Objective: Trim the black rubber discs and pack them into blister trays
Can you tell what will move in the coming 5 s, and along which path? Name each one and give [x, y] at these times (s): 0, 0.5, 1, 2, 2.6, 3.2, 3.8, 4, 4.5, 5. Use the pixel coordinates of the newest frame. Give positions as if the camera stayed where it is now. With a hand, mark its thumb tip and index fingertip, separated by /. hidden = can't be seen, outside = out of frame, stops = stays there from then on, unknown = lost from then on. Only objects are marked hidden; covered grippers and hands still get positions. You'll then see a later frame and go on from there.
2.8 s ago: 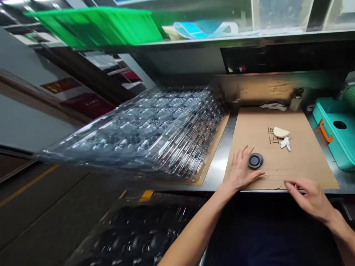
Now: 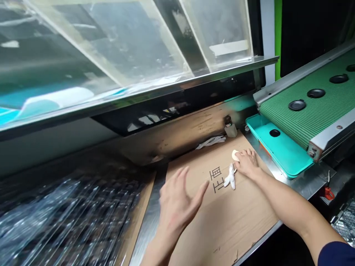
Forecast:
black rubber disc: [297, 105] [297, 105] [263, 131] [210, 176] stops
cream half-round sponge: [235, 155] hidden hidden [211, 172] [211, 175] [215, 170] [214, 170] [212, 173] [221, 162] [237, 155]
small white rag: [230, 177] [230, 177] [230, 177] [230, 177] [230, 177] hidden hidden hidden hidden [241, 162]
left hand: [208, 181]/[193, 168] [286, 101]/[283, 99] [266, 125]/[254, 131] [210, 170]/[215, 166] [209, 170]/[215, 166] [209, 171]/[214, 167] [209, 171]/[215, 167] [209, 171]/[215, 168] [208, 172]/[215, 168] [205, 171]/[213, 168]

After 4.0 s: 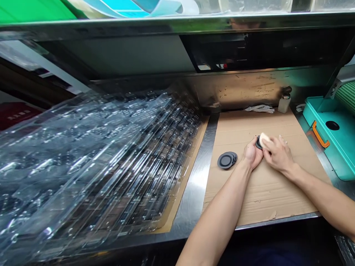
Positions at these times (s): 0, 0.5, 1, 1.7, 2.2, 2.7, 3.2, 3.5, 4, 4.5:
black rubber disc: [259, 142] [262, 143] [261, 143] [265, 145] [264, 144] [266, 143] [266, 144] [264, 146] [263, 144] [269, 145]
cream half-round sponge: [264, 140] [273, 134] [287, 134] stops
small white rag: hidden hidden [285, 143] [268, 142] [266, 145] [268, 149] [271, 143] [277, 138] [282, 138] [282, 141]
left hand: [257, 137]/[265, 136] [256, 137]/[264, 137] [254, 136]/[263, 136] [261, 136]/[269, 135] [262, 137]/[268, 137] [262, 137]/[269, 138] [262, 139]/[269, 139] [258, 139]/[267, 138] [262, 139]/[266, 137] [280, 151]/[260, 128]
right hand: [265, 150]/[261, 142] [272, 143]/[270, 136] [284, 142]/[290, 142] [269, 143]/[267, 140] [266, 144]/[266, 144] [267, 146]/[266, 146] [270, 145]/[269, 145] [276, 138]/[276, 138] [280, 137]/[280, 138] [279, 138]/[279, 140]

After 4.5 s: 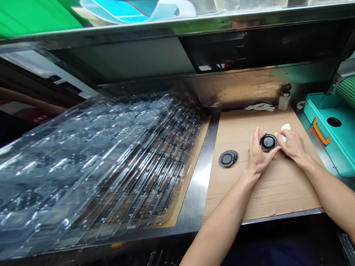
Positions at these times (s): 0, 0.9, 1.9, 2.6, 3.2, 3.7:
black rubber disc: [268, 142] [270, 142] [268, 141] [268, 143] [219, 151] [227, 157]
small white rag: [282, 137] [277, 137] [274, 146] [276, 139] [272, 144] [272, 149]
left hand: [280, 147]/[259, 125] [274, 147]/[264, 126] [266, 135]/[272, 135] [266, 133]/[271, 135] [227, 148]/[221, 141] [232, 152]/[229, 149]
right hand: [279, 135]/[279, 136] [274, 139]/[273, 140] [268, 140]/[269, 142] [272, 138]/[272, 139] [272, 143]/[272, 144] [276, 147]/[278, 144]

